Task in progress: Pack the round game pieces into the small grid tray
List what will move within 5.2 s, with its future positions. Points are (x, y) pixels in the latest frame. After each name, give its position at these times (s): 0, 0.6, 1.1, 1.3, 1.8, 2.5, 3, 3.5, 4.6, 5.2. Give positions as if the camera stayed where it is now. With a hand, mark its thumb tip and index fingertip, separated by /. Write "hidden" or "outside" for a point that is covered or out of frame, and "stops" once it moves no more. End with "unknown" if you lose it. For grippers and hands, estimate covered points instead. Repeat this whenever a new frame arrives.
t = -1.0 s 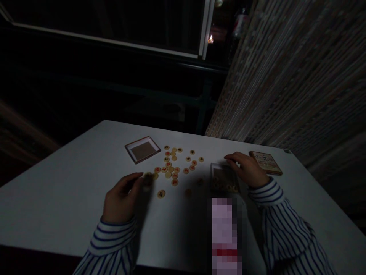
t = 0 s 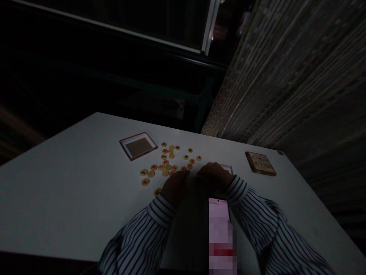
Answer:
small square game tray: (226, 170) (226, 170) (226, 170) (226, 170) (226, 170) (226, 170) (225, 176) (224, 176) stops
left hand: (185, 178)/(190, 172) (190, 175)/(192, 170) (209, 175)/(209, 176) (213, 171)/(214, 172) (220, 168)/(221, 166) (218, 170)/(218, 169) (213, 176)/(212, 170) (212, 177)/(213, 172) (212, 177)/(214, 174) (213, 177)/(215, 174)
right hand: (202, 180)/(199, 177) (204, 180)/(201, 177) (210, 181)/(207, 175) (215, 178)/(211, 174) (221, 175)/(218, 170) (222, 176)/(218, 171) (224, 176)/(222, 176) (222, 181)/(221, 178) unknown

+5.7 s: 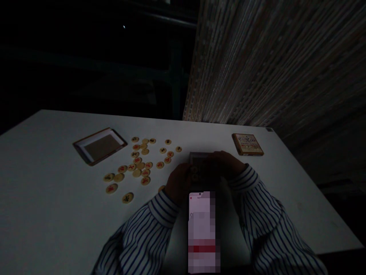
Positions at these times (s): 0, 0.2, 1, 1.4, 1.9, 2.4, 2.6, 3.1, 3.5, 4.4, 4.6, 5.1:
round wooden game piece with black character: (109, 177) (109, 177) (109, 177) (109, 177) (109, 177) (109, 181) (110, 181) (108, 181) (102, 179) (114, 174) (127, 171) (162, 165)
left hand: (192, 170)/(194, 166) (191, 169)/(193, 164) (153, 173)/(153, 166) (76, 195)/(78, 185) (97, 189)/(102, 179) (102, 187)/(103, 177) (104, 186)/(105, 178) (104, 187)/(107, 180) (95, 184)/(101, 176) (108, 183)/(113, 170) (122, 180)/(126, 167) (160, 173)/(162, 161)
right hand: (208, 168)/(207, 166) (209, 165)/(208, 164) (209, 153)/(206, 152) (186, 157)/(187, 158) (137, 170)/(143, 170) (105, 177)/(114, 177) (103, 178)/(111, 178) (104, 179)/(111, 180) (99, 177)/(102, 178) (113, 175)/(107, 175) (126, 174)/(122, 172) (163, 169)/(159, 165)

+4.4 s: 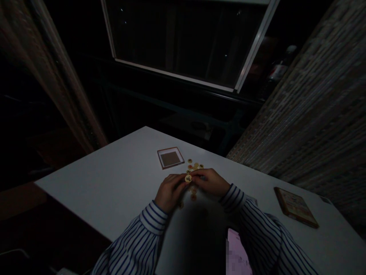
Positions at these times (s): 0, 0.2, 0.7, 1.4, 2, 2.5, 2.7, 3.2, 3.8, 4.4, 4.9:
round wooden game piece with black character: (188, 179) (196, 180) (218, 186) (236, 191) hidden hidden hidden hidden hidden hidden hidden
left hand: (188, 183)/(190, 176) (196, 185)/(197, 177) (220, 191)/(220, 183) (237, 189)/(236, 190) (242, 196)/(241, 195) (240, 197)/(239, 195) (241, 196)/(242, 195) (240, 195)/(241, 193) (240, 197)/(239, 195) (235, 197)/(233, 194) (234, 202)/(232, 196)
right hand: (192, 179)/(187, 178) (200, 181)/(195, 180) (223, 189)/(218, 185) (240, 194)/(235, 191) (246, 197)/(242, 195) (246, 198)/(241, 195) (246, 199)/(241, 196) (243, 199)/(239, 195) (242, 202)/(239, 195) (254, 201)/(248, 194) (256, 207)/(252, 204)

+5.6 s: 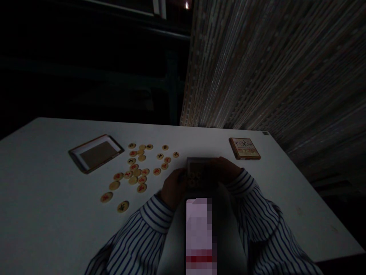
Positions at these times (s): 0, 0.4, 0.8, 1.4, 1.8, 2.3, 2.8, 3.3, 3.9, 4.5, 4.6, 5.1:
right hand: (208, 175)/(207, 173) (208, 174)/(207, 173) (208, 175)/(207, 174) (208, 177)/(207, 177) (207, 175)/(206, 173) (200, 180)/(196, 176) (200, 179)/(196, 175) (212, 166)/(207, 164) (218, 161)/(214, 161) stops

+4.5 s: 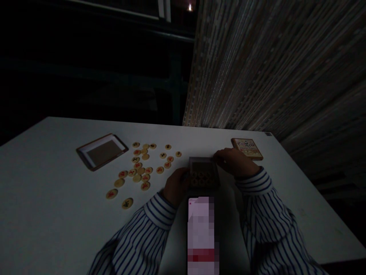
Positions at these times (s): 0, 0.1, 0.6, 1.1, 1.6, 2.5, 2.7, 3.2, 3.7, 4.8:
left hand: (191, 177)/(190, 169) (190, 177)/(190, 169) (191, 176)/(190, 169) (190, 176)/(190, 169) (190, 175)/(191, 170) (154, 165)/(155, 159) (169, 162)/(169, 155) (174, 156)/(176, 149) (172, 156)/(176, 150) (180, 155)/(178, 151)
right hand: (219, 160)/(215, 161) (219, 161)/(215, 160) (220, 161)/(215, 161) (220, 161)/(216, 161) (217, 160)/(213, 161) (200, 158)/(197, 158) (190, 155)/(188, 153) (179, 157)/(181, 152) (178, 157)/(179, 154) (182, 160)/(180, 154)

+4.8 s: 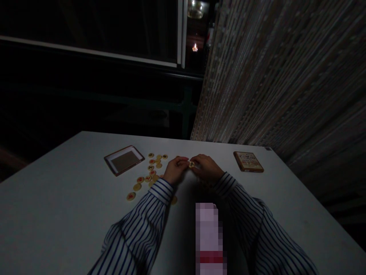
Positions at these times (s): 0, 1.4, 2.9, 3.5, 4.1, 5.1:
left hand: (190, 163)/(189, 160) (204, 172)/(205, 170) (199, 176)/(198, 172) (199, 180)/(199, 173) stops
right hand: (192, 168)/(190, 163) (210, 175)/(206, 170) (218, 174)/(213, 170) (223, 181)/(219, 177) (223, 184)/(219, 180) (223, 184)/(220, 181)

